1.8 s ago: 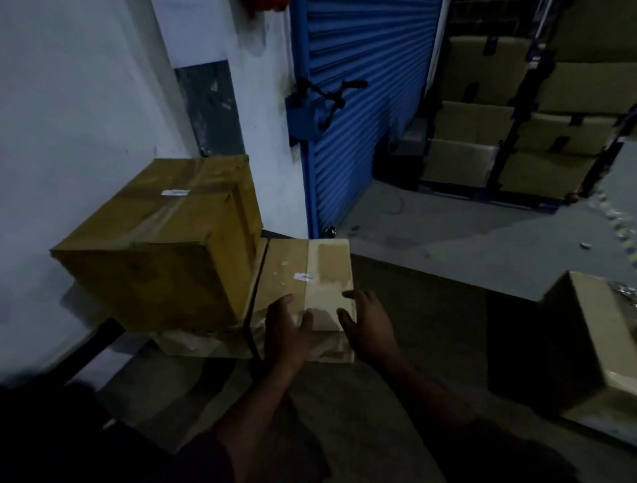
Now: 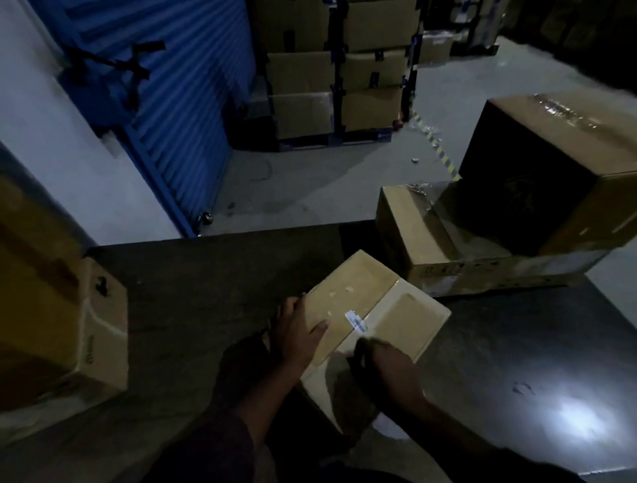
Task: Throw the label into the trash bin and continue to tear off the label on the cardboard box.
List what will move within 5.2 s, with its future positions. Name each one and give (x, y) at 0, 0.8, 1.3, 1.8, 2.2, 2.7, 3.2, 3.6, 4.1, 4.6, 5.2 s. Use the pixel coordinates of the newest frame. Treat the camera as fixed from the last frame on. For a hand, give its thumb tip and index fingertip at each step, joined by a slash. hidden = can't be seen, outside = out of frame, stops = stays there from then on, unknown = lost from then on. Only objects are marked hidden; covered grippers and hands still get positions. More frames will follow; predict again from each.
beige cardboard box with pale tape: (358, 337) (353, 342) (356, 345) (355, 344) (351, 349) (351, 350) (346, 354) (345, 354) (346, 355) (343, 352) (331, 352)
small white barcode label: (355, 321) (350, 319) (352, 320) (349, 320) (345, 325) (351, 330) (337, 334) (338, 334) (338, 335) (342, 336) (322, 339)
left hand: (328, 319)/(303, 294) (340, 308)/(306, 302) (337, 311)/(305, 303) (333, 311)/(307, 291) (328, 320)/(300, 302) (328, 319)/(300, 300) (309, 351)/(280, 333) (338, 340)/(326, 323) (335, 339)/(326, 328) (317, 315)/(299, 294) (306, 365)/(285, 337)
right hand: (355, 357)/(358, 356) (355, 330)/(357, 317) (356, 332)/(355, 315) (353, 327)/(353, 319) (346, 339)/(341, 321) (363, 345)/(364, 338) (363, 336)/(358, 327) (348, 371)/(353, 347) (354, 360)/(356, 344) (378, 367)/(387, 346) (345, 321)/(340, 303)

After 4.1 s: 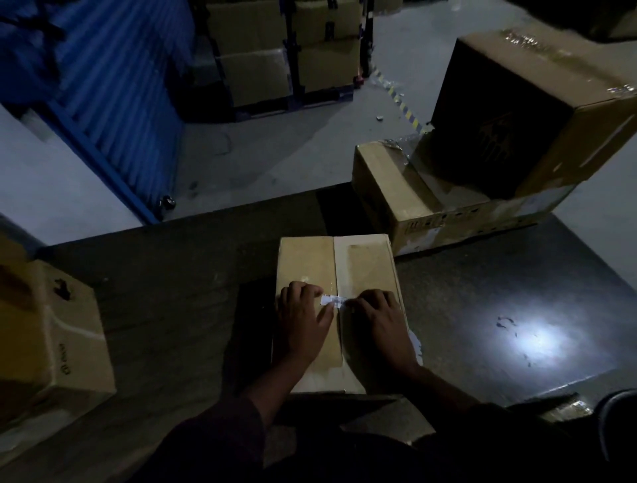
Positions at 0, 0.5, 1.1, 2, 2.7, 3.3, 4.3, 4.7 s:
beige cardboard box with pale tape: (340, 319) (337, 316) (325, 317) (329, 318) stops
small white barcode label: (332, 301) (336, 301) (317, 308) stops
left hand: (331, 305)/(321, 296) (309, 284)/(286, 265) (306, 335)/(280, 312) (294, 299)/(286, 297) stops
right hand: (353, 323)/(352, 307) (377, 325)/(383, 304) (339, 286)/(331, 268) (326, 305)/(324, 296) (326, 308)/(327, 296) (322, 308)/(327, 296) (325, 310)/(325, 293) (327, 310)/(330, 304)

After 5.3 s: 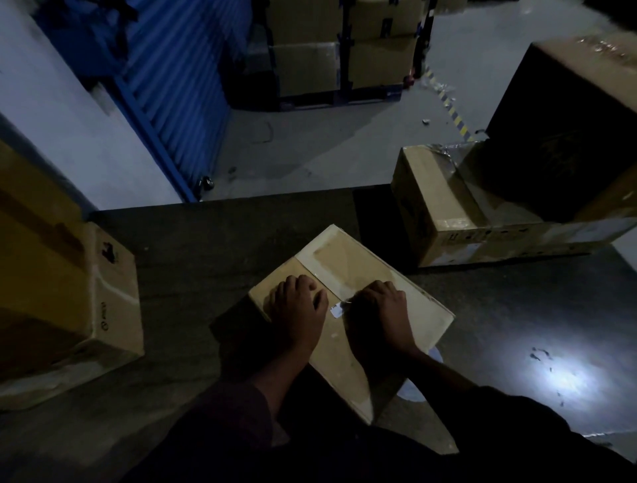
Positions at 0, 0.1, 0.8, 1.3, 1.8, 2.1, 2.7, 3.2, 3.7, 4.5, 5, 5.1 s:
beige cardboard box with pale tape: (351, 318) (351, 318) (350, 316) (351, 315) (339, 310) (326, 298) stops
small white barcode label: (338, 310) (338, 311) (339, 312) (343, 316) (395, 299) (488, 356) outside outside outside hidden hidden hidden
left hand: (321, 294)/(312, 292) (321, 294)/(312, 291) (321, 294)/(312, 292) (322, 292)/(313, 291) (350, 293)/(346, 288) (461, 326)/(458, 320) outside outside outside outside (551, 343)/(544, 347) (501, 326)/(494, 330)
right hand: (352, 312)/(352, 303) (352, 312)/(351, 305) (347, 312)/(348, 311) (351, 316)/(350, 314) (395, 302)/(397, 300) (488, 360)/(488, 359) outside outside outside outside (545, 354)/(529, 349) (493, 339)/(479, 333)

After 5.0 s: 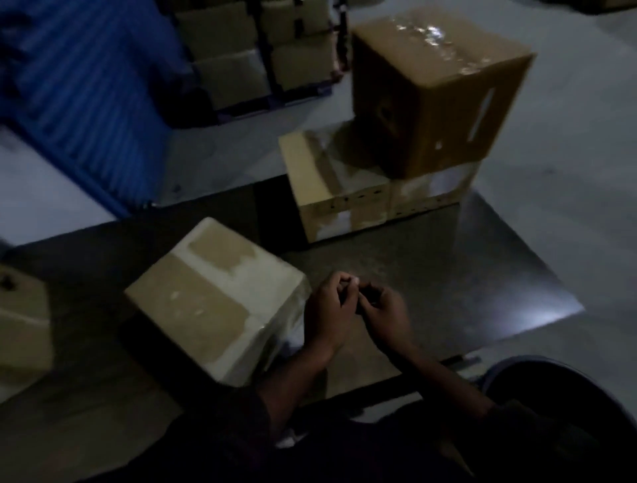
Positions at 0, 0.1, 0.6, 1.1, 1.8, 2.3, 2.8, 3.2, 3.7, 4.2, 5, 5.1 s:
beige cardboard box with pale tape: (219, 301) (219, 301) (250, 295) (253, 291) (246, 284) (228, 285) (215, 200) (308, 109) (329, 132) stops
left hand: (354, 279)/(356, 285) (304, 273)/(309, 278) (190, 302)/(185, 297) (192, 296)/(187, 294) (192, 289)/(186, 288) (166, 285)/(147, 299) (159, 207)/(148, 204) (263, 104)/(249, 87) (297, 141)/(269, 126) (282, 138)/(260, 125) outside outside
right hand: (353, 290)/(344, 289) (306, 285)/(300, 284) (205, 315)/(202, 290) (205, 297)/(207, 279) (209, 290)/(218, 278) (245, 256)/(269, 262) (259, 177)/(270, 162) (358, 102)/(376, 86) (368, 131)/(366, 116) (306, 139)/(306, 122) outside outside

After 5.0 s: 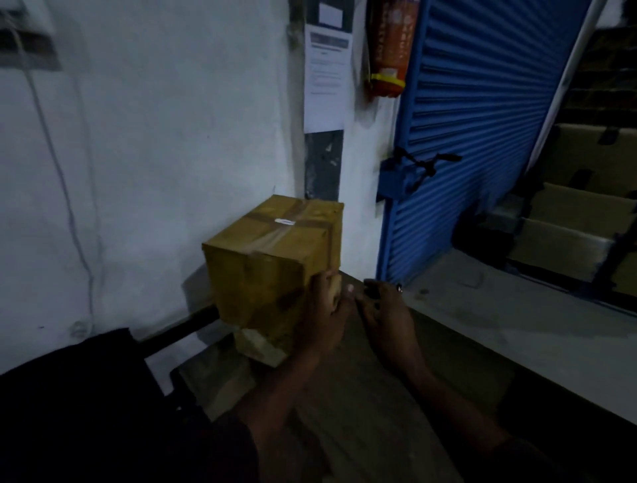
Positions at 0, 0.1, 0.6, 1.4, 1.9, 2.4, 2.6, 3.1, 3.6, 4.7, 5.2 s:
yellow-brown cardboard box with crossed tape: (274, 261) (274, 261) (270, 251) (383, 270) (534, 465) outside (511, 480) (518, 472) (527, 482) (535, 481) outside
left hand: (353, 285)/(342, 270) (310, 264)/(297, 251) (243, 234)/(222, 222) (346, 252)/(323, 248) (497, 467)/(441, 430) outside (509, 448)/(489, 444) (472, 405)/(443, 356) (512, 439)/(501, 409) (498, 407)/(492, 403) (498, 407)/(493, 404)
right hand: (357, 296)/(359, 285) (322, 276)/(329, 265) (288, 249)/(305, 240) (427, 292)/(452, 272) outside outside outside outside (536, 474)/(540, 472) (519, 465)/(532, 454) (516, 463)/(524, 445)

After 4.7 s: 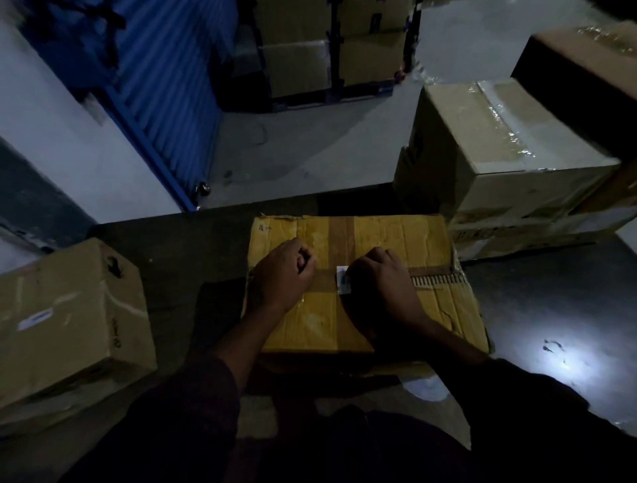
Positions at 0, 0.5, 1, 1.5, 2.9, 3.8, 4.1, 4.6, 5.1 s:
yellow-brown cardboard box with crossed tape: (358, 291) (360, 292) (358, 291) (346, 294) (330, 299) stops
left hand: (313, 258)/(308, 258) (313, 257)/(308, 259) (317, 252)/(299, 228) (302, 238)/(284, 224) (309, 280)/(296, 287) stops
right hand: (345, 290)/(349, 272) (343, 290)/(342, 270) (366, 306)/(363, 291) (371, 345)/(357, 307) (339, 289)/(340, 270) (337, 280)/(342, 264) (338, 280)/(342, 260) (334, 277)/(341, 261) (331, 280)/(337, 261)

